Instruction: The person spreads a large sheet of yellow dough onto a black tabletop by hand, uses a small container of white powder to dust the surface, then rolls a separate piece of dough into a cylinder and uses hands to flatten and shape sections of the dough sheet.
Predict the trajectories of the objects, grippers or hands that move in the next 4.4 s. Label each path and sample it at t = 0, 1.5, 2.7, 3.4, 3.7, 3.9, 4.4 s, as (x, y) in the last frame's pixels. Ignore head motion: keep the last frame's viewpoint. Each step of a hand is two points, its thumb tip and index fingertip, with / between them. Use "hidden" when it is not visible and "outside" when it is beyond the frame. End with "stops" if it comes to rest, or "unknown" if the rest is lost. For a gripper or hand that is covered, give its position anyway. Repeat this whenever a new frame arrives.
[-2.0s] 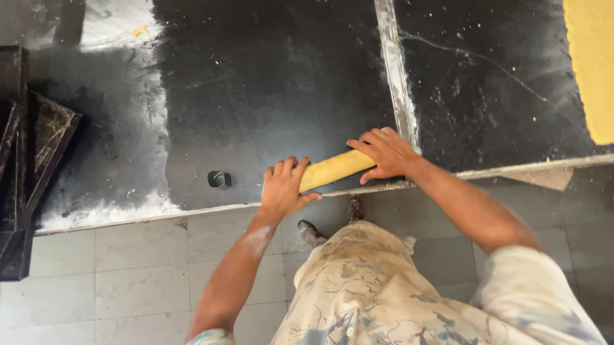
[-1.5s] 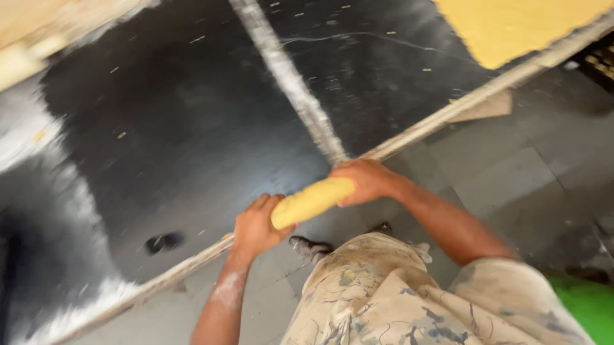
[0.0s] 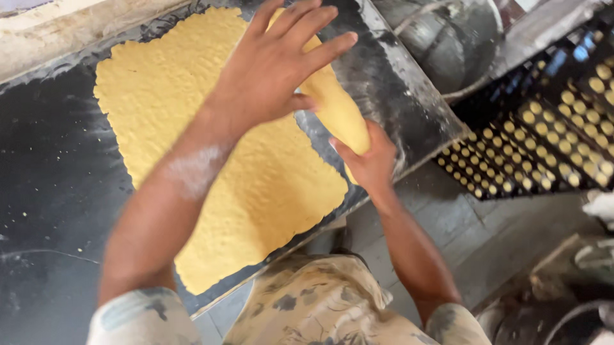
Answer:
small elongated piece of yellow dough: (328, 99) (302, 71) (306, 79) (300, 89) (297, 83) (302, 82) (297, 79)
left hand: (315, 106)/(346, 43) (344, 128)/(316, 116) (350, 146)/(306, 135) (346, 150)/(300, 140) (347, 153)/(301, 141) (349, 153)/(302, 141) (348, 159)/(302, 139)
right hand: (336, 141)/(354, 124) (277, 90)/(259, 65) (281, 80)/(270, 49) (290, 117)/(281, 93) (295, 132)/(286, 103) (299, 123)/(294, 89) (285, 133)/(276, 94)

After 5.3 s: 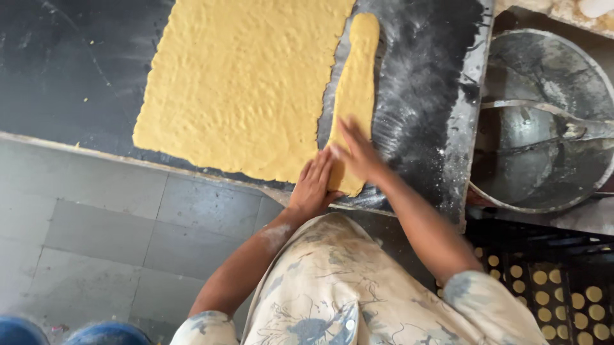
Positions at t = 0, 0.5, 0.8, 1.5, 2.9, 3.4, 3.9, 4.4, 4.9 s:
small elongated piece of yellow dough: (355, 103) (344, 105) (342, 101) (337, 92) (333, 106) (333, 104) (329, 103) (328, 104) (336, 101)
left hand: (343, 196)/(331, 157) (327, 185)/(334, 169) (294, 140)/(282, 113) (289, 135)/(274, 104) (280, 142)/(269, 110) (281, 143)/(268, 110) (280, 136)/(268, 102) (277, 136)/(269, 107) (270, 131)/(273, 110)
right hand: (334, 149)/(343, 122) (350, 191)/(338, 168) (320, 193)/(336, 164) (291, 184)/(309, 149) (299, 140)/(314, 110) (297, 143)/(310, 116) (285, 157)/(303, 129) (287, 129)/(307, 104) (290, 116)/(306, 101)

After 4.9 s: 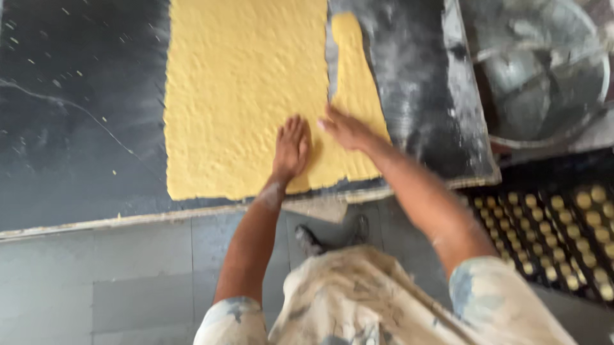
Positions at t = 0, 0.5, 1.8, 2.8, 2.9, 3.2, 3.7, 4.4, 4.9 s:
small elongated piece of yellow dough: (357, 98) (350, 100) (369, 108) (361, 103) (365, 103) (365, 100) (372, 100) (381, 105) (380, 109)
left hand: (304, 143)/(301, 123) (300, 139)/(295, 119) (405, 185)/(387, 150) (391, 174)/(380, 150) (394, 167)/(387, 147) (395, 153)/(376, 133) (393, 120)/(377, 120) (397, 116)/(381, 102) (399, 89)/(377, 84)
right hand: (320, 124)/(328, 106) (316, 168)/(326, 147) (441, 162)/(443, 139) (377, 172)/(380, 150) (373, 170)/(377, 146) (373, 157)/(377, 135) (378, 133)/(383, 121) (372, 126)/(376, 103) (365, 116)/(371, 90)

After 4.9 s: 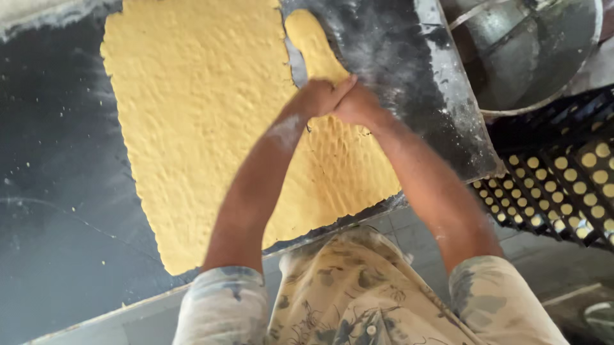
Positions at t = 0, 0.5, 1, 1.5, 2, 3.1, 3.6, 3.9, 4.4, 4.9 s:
small elongated piece of yellow dough: (339, 120) (338, 131) (341, 140) (341, 141) (351, 133) (342, 143) (337, 137) (331, 118) (325, 105) (322, 96)
left hand: (354, 100)/(331, 93) (347, 102)/(330, 75) (335, 67)/(319, 53) (333, 61)/(320, 46) (347, 42)/(333, 12) (324, 56)/(310, 29) (308, 66)/(304, 37) (308, 74)/(307, 47) (305, 95)/(301, 68) (302, 103)/(302, 77)
right hand: (325, 129)/(327, 99) (310, 100)/(315, 72) (319, 88)/(327, 84) (307, 73)/(313, 53) (313, 52)/(326, 8) (305, 76)/(314, 44) (307, 97)/(310, 66) (292, 105)/(304, 68) (298, 122)/(299, 98) (299, 141)/(301, 107)

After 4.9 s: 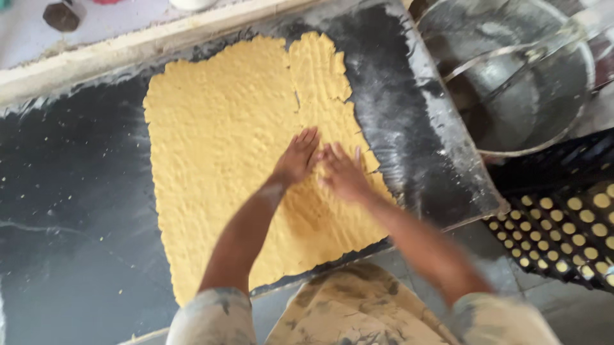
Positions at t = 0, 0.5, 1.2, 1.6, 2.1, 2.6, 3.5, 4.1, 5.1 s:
small elongated piece of yellow dough: (338, 142) (330, 139) (323, 143) (335, 138) (338, 143) (349, 136) (363, 158) (351, 149) (349, 136)
left hand: (320, 149)/(320, 128) (314, 156)/(312, 145) (334, 189)/(314, 161) (351, 206)/(331, 170) (365, 204)/(346, 181) (385, 207)/(360, 186) (407, 220)/(379, 200) (389, 186)/(370, 193) (379, 173)/(362, 149)
right hand: (318, 180)/(320, 152) (309, 184)/(310, 164) (342, 237)/(339, 224) (373, 242)/(372, 227) (387, 237)/(386, 224) (363, 238)/(363, 194) (381, 230)/(378, 202) (370, 208)/(372, 192) (359, 171)/(361, 150)

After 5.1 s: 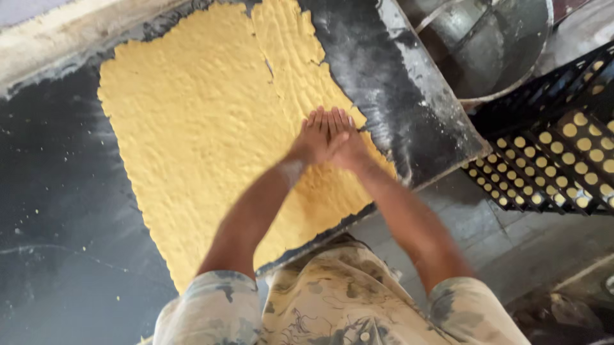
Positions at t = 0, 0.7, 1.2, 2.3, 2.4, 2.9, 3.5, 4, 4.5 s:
small elongated piece of yellow dough: (315, 96) (325, 110) (334, 126) (340, 135) (340, 137) (337, 156) (346, 152) (347, 154) (347, 160)
left hand: (348, 135)/(330, 109) (341, 112)/(328, 94) (346, 104)/(326, 87) (330, 57)/(323, 75) (338, 82)/(316, 56) (315, 61)/(302, 70) (320, 55)/(310, 55) (312, 42)/(302, 37) (326, 70)/(311, 50)
right hand: (328, 133)/(328, 111) (322, 117)/(322, 99) (322, 120)/(321, 90) (317, 104)/(319, 74) (312, 89)/(318, 57) (306, 85)/(303, 77) (306, 65)/(306, 52) (295, 72)/(299, 68) (309, 78)/(314, 52)

